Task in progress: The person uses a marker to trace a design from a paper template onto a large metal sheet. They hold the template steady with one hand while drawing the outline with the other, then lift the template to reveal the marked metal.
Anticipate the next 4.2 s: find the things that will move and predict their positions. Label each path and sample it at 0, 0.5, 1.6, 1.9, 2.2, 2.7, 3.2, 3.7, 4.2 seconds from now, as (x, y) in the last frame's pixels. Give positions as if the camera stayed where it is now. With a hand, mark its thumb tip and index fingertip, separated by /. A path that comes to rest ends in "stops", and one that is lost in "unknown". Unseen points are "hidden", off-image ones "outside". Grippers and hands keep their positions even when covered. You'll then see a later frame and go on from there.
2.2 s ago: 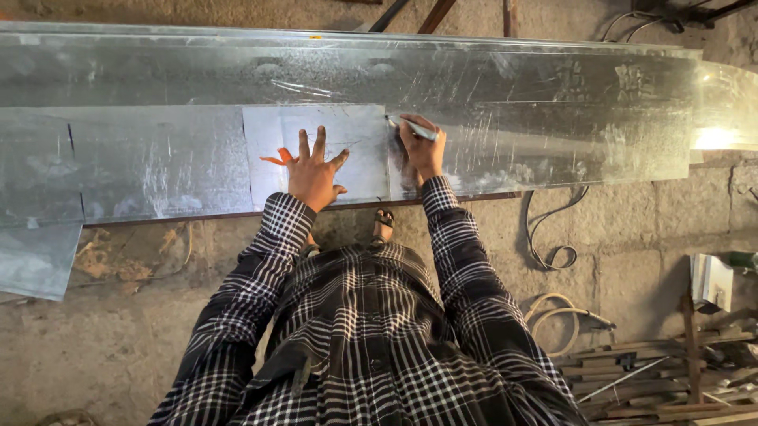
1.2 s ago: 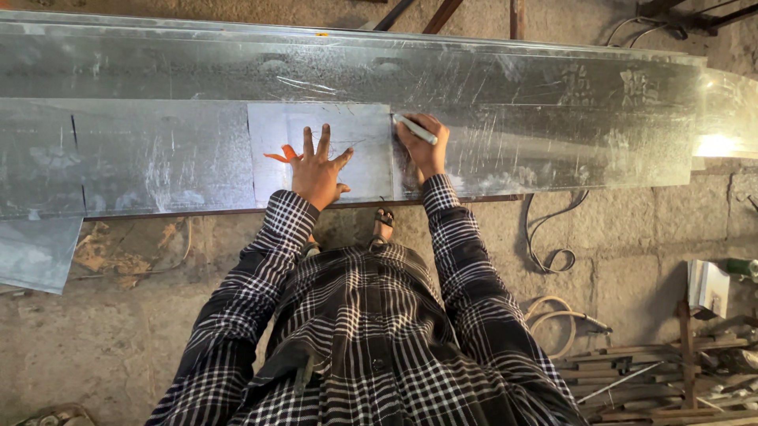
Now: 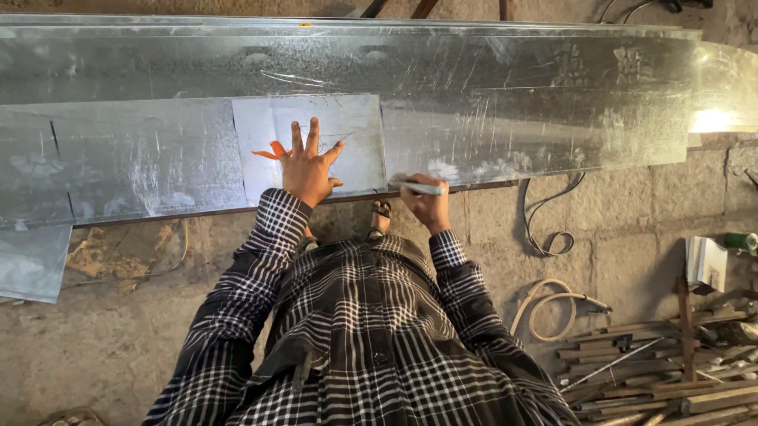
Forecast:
grey marker pen: (418, 187) (414, 186) (423, 148) (408, 120) (407, 124) (462, 165) (514, 179) (507, 188) (504, 184)
pale rectangular template: (309, 148) (309, 147) (308, 148) (308, 150) (309, 148) (322, 149) (450, 154) (428, 146) (435, 145)
left hand: (339, 186)/(342, 145) (339, 185)/(341, 143) (338, 186)/(341, 145) (339, 186)/(340, 144) (339, 186)/(341, 145) (331, 189)/(324, 146) (449, 190)/(447, 150) (419, 184)/(404, 138) (383, 205)/(377, 157)
right hand: (403, 183)/(398, 179) (400, 185)/(398, 179) (405, 144)/(404, 136) (395, 117)/(396, 109) (394, 123)/(396, 112) (448, 159)/(447, 150) (503, 168)/(504, 160) (498, 187)/(500, 173) (489, 189)/(497, 172)

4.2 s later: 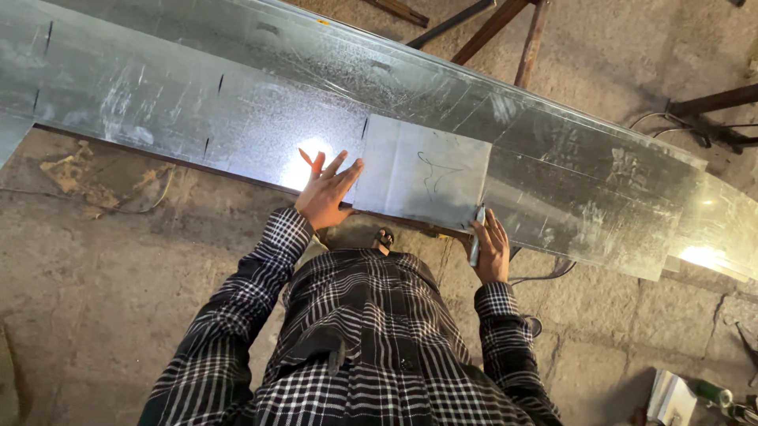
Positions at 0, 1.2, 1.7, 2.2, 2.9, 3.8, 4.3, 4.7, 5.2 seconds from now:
grey marker pen: (477, 235) (476, 240) (511, 205) (496, 160) (498, 203) (496, 203) (489, 160) (487, 160) (602, 249)
pale rectangular template: (422, 173) (420, 171) (406, 164) (397, 158) (395, 155) (392, 157) (390, 157) stops
left hand: (351, 214)/(359, 163) (351, 210)/(353, 165) (366, 210)/(371, 164) (392, 197)/(410, 165) (393, 197)/(411, 166) (391, 198)/(407, 166) (388, 198)/(406, 165) (387, 197)/(405, 165) (382, 195)/(399, 160)
right hand: (462, 235)/(474, 221) (464, 236)/(471, 225) (505, 197)/(507, 183) (485, 146)/(486, 149) (485, 186)/(484, 188) (483, 185)/(482, 185) (478, 147)/(482, 146) (474, 145)/(478, 144) (609, 235)/(627, 233)

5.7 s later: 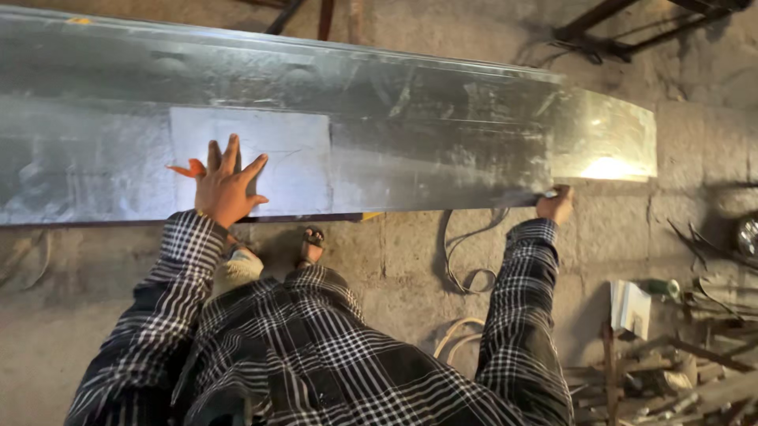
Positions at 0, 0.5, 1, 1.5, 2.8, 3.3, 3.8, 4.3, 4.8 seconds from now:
grey marker pen: (550, 194) (543, 176) (389, 183) (353, 191) (369, 164) (341, 192) (342, 192) (344, 192) (364, 181)
pale rectangular template: (251, 161) (178, 157) (142, 146) (274, 156) (270, 146) (261, 155) (260, 156) (261, 155) (253, 149)
long galvanized metal strip: (343, 163) (273, 156) (174, 146) stops
left hand: (265, 203)/(263, 158) (181, 194)/(170, 142) (180, 183)/(153, 135) (265, 206)/(247, 152) (205, 215)/(175, 149) (204, 216)/(175, 157) (203, 214)/(170, 155) (204, 215)/(171, 154) (206, 214)/(181, 153)
right hand: (548, 189)/(558, 179) (541, 171)/(547, 171) (375, 178)/(385, 155) (338, 203)/(344, 180) (356, 162)/(367, 145) (325, 208)/(335, 185) (328, 208)/(335, 184) (331, 208)/(337, 185) (347, 174)/(355, 155)

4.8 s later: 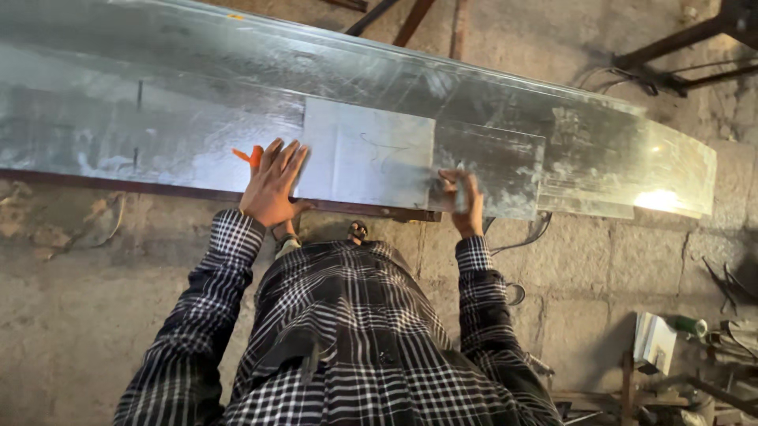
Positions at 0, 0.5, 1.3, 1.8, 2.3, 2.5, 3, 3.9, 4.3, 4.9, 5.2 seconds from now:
grey marker pen: (461, 195) (457, 138) (457, 174) (449, 191) (462, 161) (454, 130) (448, 137) (477, 202) (492, 211) (499, 211) (498, 208)
pale rectangular template: (366, 153) (354, 151) (353, 149) (353, 149) (354, 148) (353, 149) (352, 151) (381, 158) (433, 172) (440, 170) (439, 167)
left hand: (311, 206)/(304, 148) (367, 193)/(380, 151) (366, 191)/(380, 149) (365, 191)/(380, 151) (368, 191)/(379, 149) (365, 191)/(377, 149) (362, 192)/(376, 151) (392, 192)/(393, 153) (439, 203)/(439, 167) (381, 213)/(384, 162) (380, 210)/(381, 160)
right hand: (447, 186)/(453, 170) (444, 132)/(445, 128) (442, 167)/(443, 164) (436, 182)/(440, 177) (447, 152)/(447, 149) (444, 125)/(446, 121) (434, 132)/(438, 129) (459, 211)/(473, 187) (476, 219)/(487, 199) stops

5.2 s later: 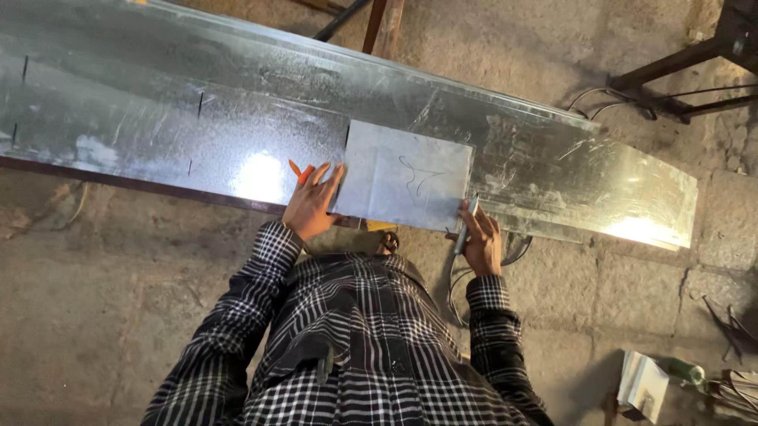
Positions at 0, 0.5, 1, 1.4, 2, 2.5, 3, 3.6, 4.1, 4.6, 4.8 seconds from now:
grey marker pen: (467, 225) (469, 223) (473, 225) (472, 232) (498, 198) (488, 166) (489, 173) (481, 217) (476, 221) (487, 161) (484, 157)
pale rectangular template: (404, 176) (402, 175) (407, 177) (409, 180) (398, 175) (392, 173) (390, 171) (387, 167) stops
left hand: (339, 217)/(338, 164) (343, 218)/(337, 163) (349, 221)/(341, 163) (349, 222)/(346, 166) (378, 215)/(384, 176) (401, 208)/(417, 183) (401, 209)/(417, 180) (385, 188)/(415, 177) (392, 197)/(413, 177) (396, 203)/(411, 176) (395, 205)/(412, 177)
right hand: (449, 234)/(460, 210) (454, 237)/(460, 209) (457, 235)/(467, 211) (457, 239)/(466, 219) (508, 196)/(497, 186) (479, 158)/(480, 154) (471, 169)/(474, 164) (470, 208)/(473, 204) (462, 215)/(467, 208) (476, 157)/(479, 151) (474, 150)/(477, 145)

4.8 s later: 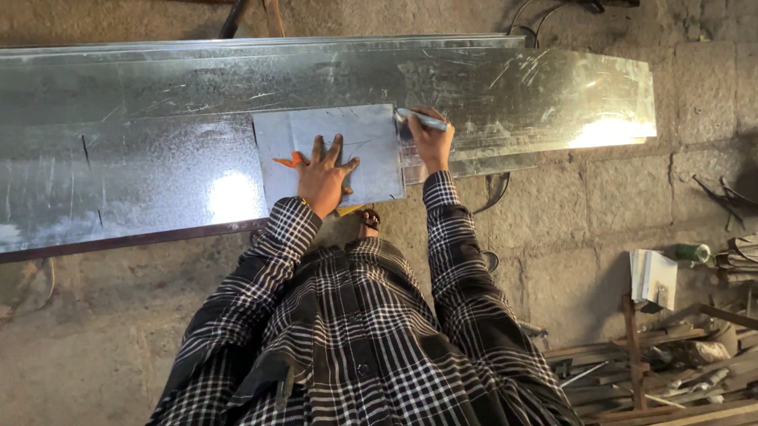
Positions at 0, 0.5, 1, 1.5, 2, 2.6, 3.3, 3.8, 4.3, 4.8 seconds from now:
grey marker pen: (424, 120) (428, 132) (457, 158) (430, 187) (396, 223) (167, 241) outside outside outside (72, 202)
pale rectangular template: (329, 159) (331, 157) (340, 158) (252, 211) outside outside outside stops
long galvanized metal strip: (201, 172) (201, 172) (201, 172) (201, 172) (201, 172) (201, 172) outside outside outside outside
left hand: (349, 193)/(358, 160) (351, 194)/(357, 160) (356, 187)/(366, 161) (310, 152)/(315, 136) outside outside outside outside outside unknown
right hand: (411, 115)/(413, 109) (411, 133)/(414, 128) (446, 147)/(449, 134) (534, 170)/(543, 153) (397, 224)/(408, 208) (146, 235)/(150, 228) outside outside outside (118, 130)/(144, 145)

